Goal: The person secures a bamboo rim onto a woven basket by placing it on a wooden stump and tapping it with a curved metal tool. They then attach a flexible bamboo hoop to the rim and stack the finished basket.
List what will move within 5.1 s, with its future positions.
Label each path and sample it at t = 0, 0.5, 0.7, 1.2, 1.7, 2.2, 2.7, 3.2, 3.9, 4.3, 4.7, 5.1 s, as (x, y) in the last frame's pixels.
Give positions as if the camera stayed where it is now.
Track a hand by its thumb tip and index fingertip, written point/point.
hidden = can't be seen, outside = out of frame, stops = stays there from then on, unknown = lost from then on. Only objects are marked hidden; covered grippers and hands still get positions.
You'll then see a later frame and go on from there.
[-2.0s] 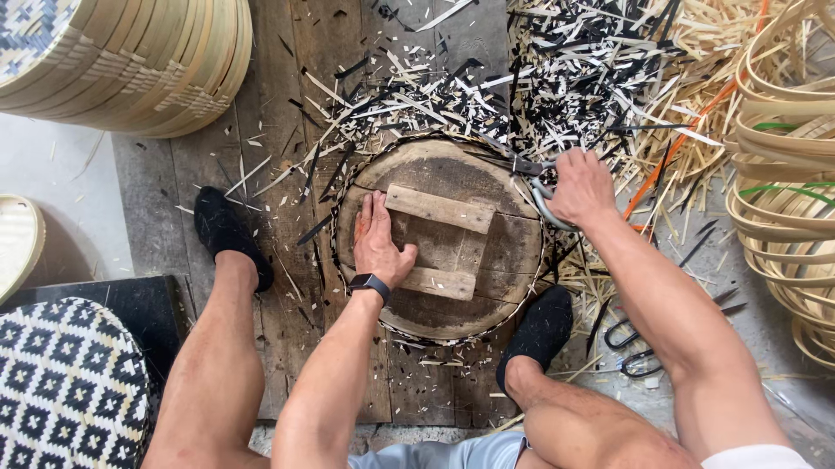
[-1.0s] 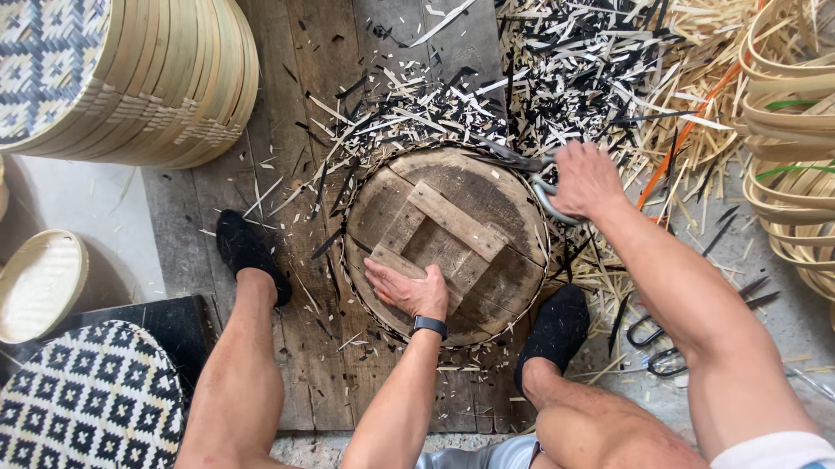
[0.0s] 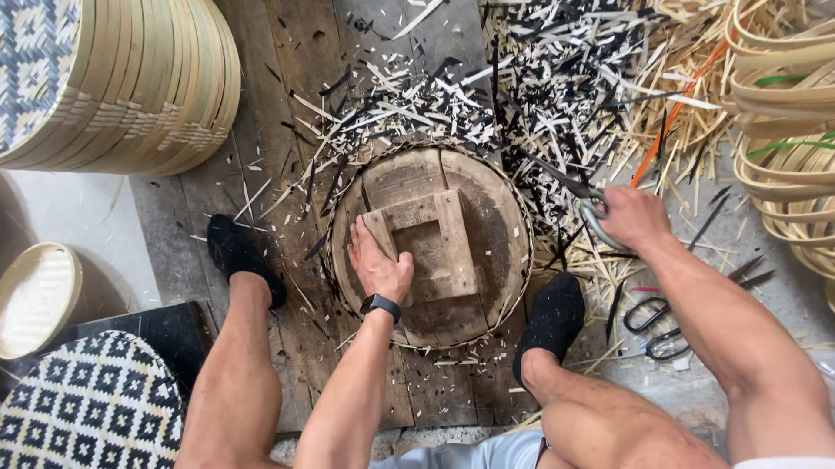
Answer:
large gray-handled scissors: (587, 195) (544, 191) (556, 210) (527, 185) (527, 169) (542, 193) (526, 166) (568, 180) (532, 186) (522, 180) (521, 185) (534, 206)
left hand: (402, 253)/(353, 215) (404, 249)/(366, 200) (403, 245)/(378, 193) (403, 245)/(381, 192) (403, 244)/(379, 191) (406, 241)/(352, 219) (418, 276)/(359, 267) (405, 274)/(352, 245) (395, 269)/(359, 225) (395, 270)/(359, 227) (387, 265)/(361, 218) (402, 268)/(347, 270)
right hand: (588, 207)/(606, 207) (560, 199)/(572, 198) (558, 218)/(578, 210) (537, 203)/(555, 182) (533, 185)/(556, 168) (547, 200)/(567, 196) (535, 173)/(553, 163) (567, 191)/(588, 186) (534, 205)/(560, 189) (539, 185)/(549, 177) (533, 197)/(543, 186) (537, 220)/(564, 209)

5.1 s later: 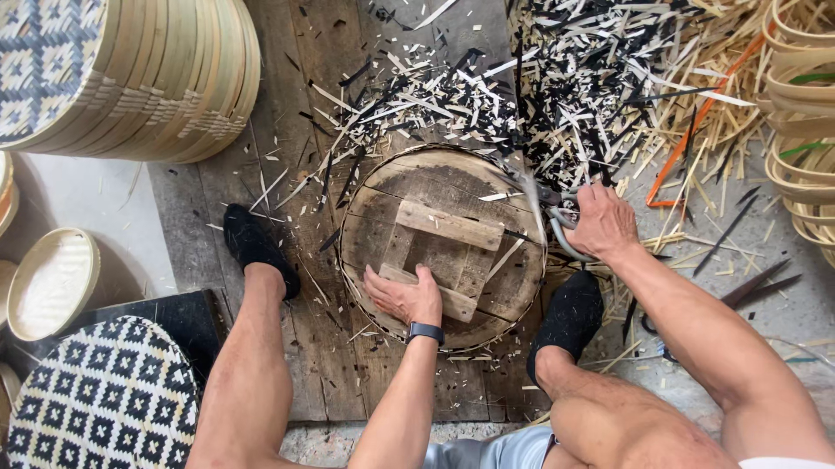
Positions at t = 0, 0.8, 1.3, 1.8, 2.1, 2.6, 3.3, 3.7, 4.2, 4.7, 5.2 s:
round wooden mold with handle: (442, 248) (443, 252) (445, 254) (443, 254) (446, 254) (441, 263) (444, 265) (444, 265) (444, 265) (446, 259) (447, 256)
black-and-white woven basket with bamboo rim: (442, 248) (443, 252) (445, 254) (443, 254) (446, 254) (440, 262) (444, 263) (445, 264) (446, 264) (445, 259) (447, 257)
large gray-handled scissors: (555, 205) (566, 195) (561, 191) (548, 181) (543, 170) (548, 194) (616, 146) (620, 171) stops
left hand: (419, 265)/(364, 267) (415, 271)/(375, 246) (413, 269)/(388, 233) (411, 267)/(393, 225) (415, 264)/(398, 222) (409, 266)/(409, 224) (419, 252)/(409, 212) (496, 182)/(484, 169) (489, 176)/(472, 163) (390, 180)/(380, 176) (346, 267)/(344, 272)
right hand: (557, 219)/(586, 209) (569, 208)/(595, 204) (562, 203)/(586, 194) (569, 189)/(583, 192) (551, 189)/(577, 162) (552, 207)/(574, 191) (614, 181)/(658, 155) (537, 241)/(544, 236) (530, 244)/(542, 240) (532, 269)/(540, 260) (535, 271)/(553, 277)

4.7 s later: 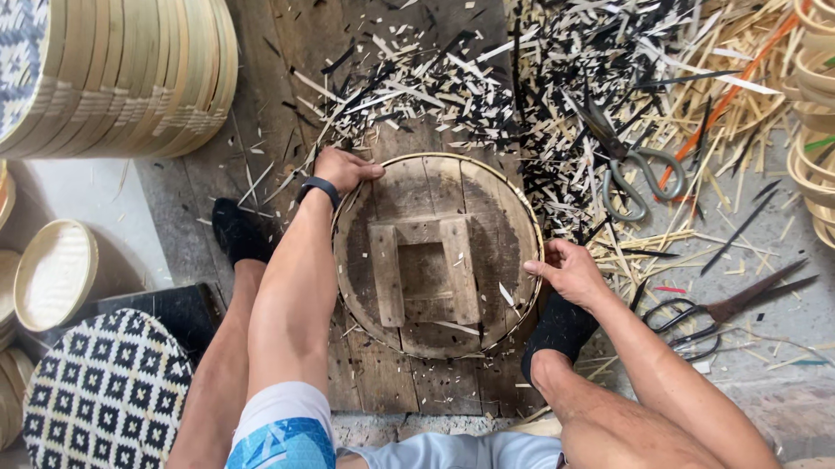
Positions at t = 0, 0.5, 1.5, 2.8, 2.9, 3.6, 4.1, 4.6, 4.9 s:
round wooden mold with handle: (437, 255) (440, 252) (453, 210) (458, 210) (458, 210) (433, 204) (556, 242) (487, 188) (528, 206)
black-and-white woven basket with bamboo rim: (437, 255) (441, 251) (452, 210) (454, 213) (455, 213) (396, 234) (388, 217) (251, 156) (383, 180)
left hand: (380, 172)/(370, 168) (338, 260)/(338, 265) (392, 301)/(400, 303) (342, 288)/(328, 285) (361, 281)/(349, 282) (333, 295)/(318, 277) (321, 279)/(281, 230) (31, 207)/(104, 247) (224, 167)/(240, 214)
right hand: (526, 266)/(536, 256) (530, 267)/(549, 274) (551, 259)/(552, 257) (550, 261)/(556, 256) (550, 260)/(560, 252) (411, 230)/(417, 207) (502, 225)/(480, 211) (540, 224)/(494, 221) (581, 254)/(551, 248)

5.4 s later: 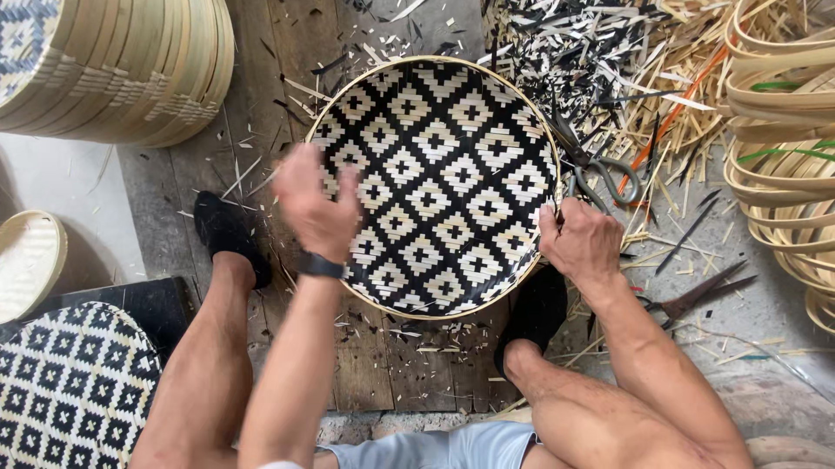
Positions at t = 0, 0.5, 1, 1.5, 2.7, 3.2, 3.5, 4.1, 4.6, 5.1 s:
round wooden mold with handle: hidden hidden hidden hidden (461, 189) (461, 189) (461, 189) (455, 172) (435, 178) (425, 184)
black-and-white woven basket with bamboo rim: (433, 186) (432, 184) (435, 186) (444, 186) outside outside outside outside stops
flat black-and-white woven mat: (72, 388) (72, 388) (72, 388) (72, 388) (72, 388) (72, 388) (72, 388) (72, 388) (76, 423) (116, 395)
left hand: (360, 176)/(331, 156) (508, 290)/(509, 264) (497, 298)/(498, 267) (515, 290)/(510, 264) (41, 57)/(53, 21) (52, 69)/(50, 46) (41, 54)/(26, 21) (217, 385)/(146, 386) (157, 413)/(160, 424) (187, 355)/(189, 355)
right hand: (545, 212)/(566, 228) (542, 254)/(539, 236) (631, 211)/(616, 214) (558, 260)/(558, 261) (526, 284)/(527, 274) (528, 281)/(528, 271) (527, 277)/(528, 267) (530, 225)/(519, 246) (492, 267)/(500, 278) (501, 267)/(502, 268)

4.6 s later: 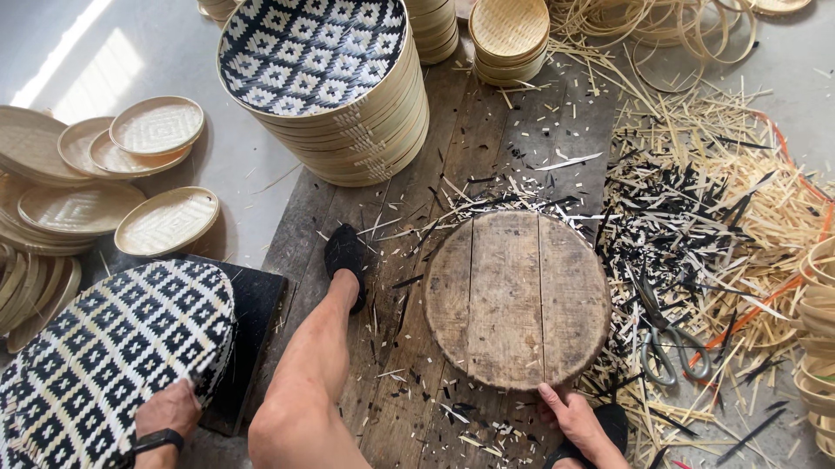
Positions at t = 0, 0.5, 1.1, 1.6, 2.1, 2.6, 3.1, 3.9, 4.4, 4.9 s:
flat black-and-white woven mat: (124, 354) (175, 346) (187, 332) (185, 332) (185, 328) (149, 258) (193, 318) (197, 317) (178, 289) (126, 318)
left hand: (193, 381)/(183, 396) (258, 342)/(254, 344) (261, 375)/(235, 357) (240, 355)/(233, 363) (222, 355)/(216, 363) (108, 309)/(110, 311) (271, 354)/(247, 333) (287, 313)/(281, 317) (168, 290)/(177, 293) (52, 379)/(68, 375)
right hand: (543, 388)/(541, 407) (551, 390)/(547, 396) (564, 385)/(557, 392) (565, 386)/(556, 392) (568, 384)/(559, 390) stops

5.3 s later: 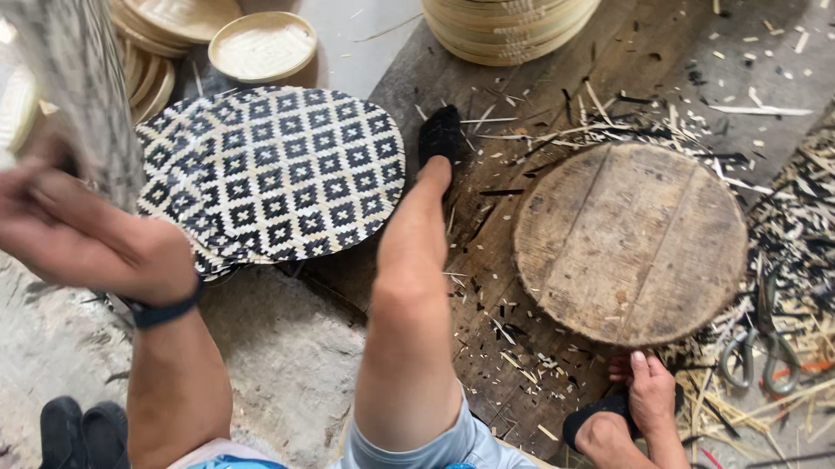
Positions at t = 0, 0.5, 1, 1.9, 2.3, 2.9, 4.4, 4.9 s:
flat black-and-white woven mat: (81, 98) (643, 267) (614, 272) (607, 264) (605, 263) (612, 256) (607, 235) (619, 247)
left hand: (53, 183)/(56, 166) (541, 340)/(548, 334) (500, 240)/(489, 238) (497, 225)/(489, 219) (498, 224)/(489, 217) (531, 332)/(596, 292) (545, 331)/(603, 265) (585, 319)/(612, 261)
right hand: (635, 351)/(622, 354) (763, 362)/(735, 340) (719, 339)/(723, 334) (707, 332)/(715, 327) (707, 329)/(719, 327) (710, 320)/(723, 318) outside outside

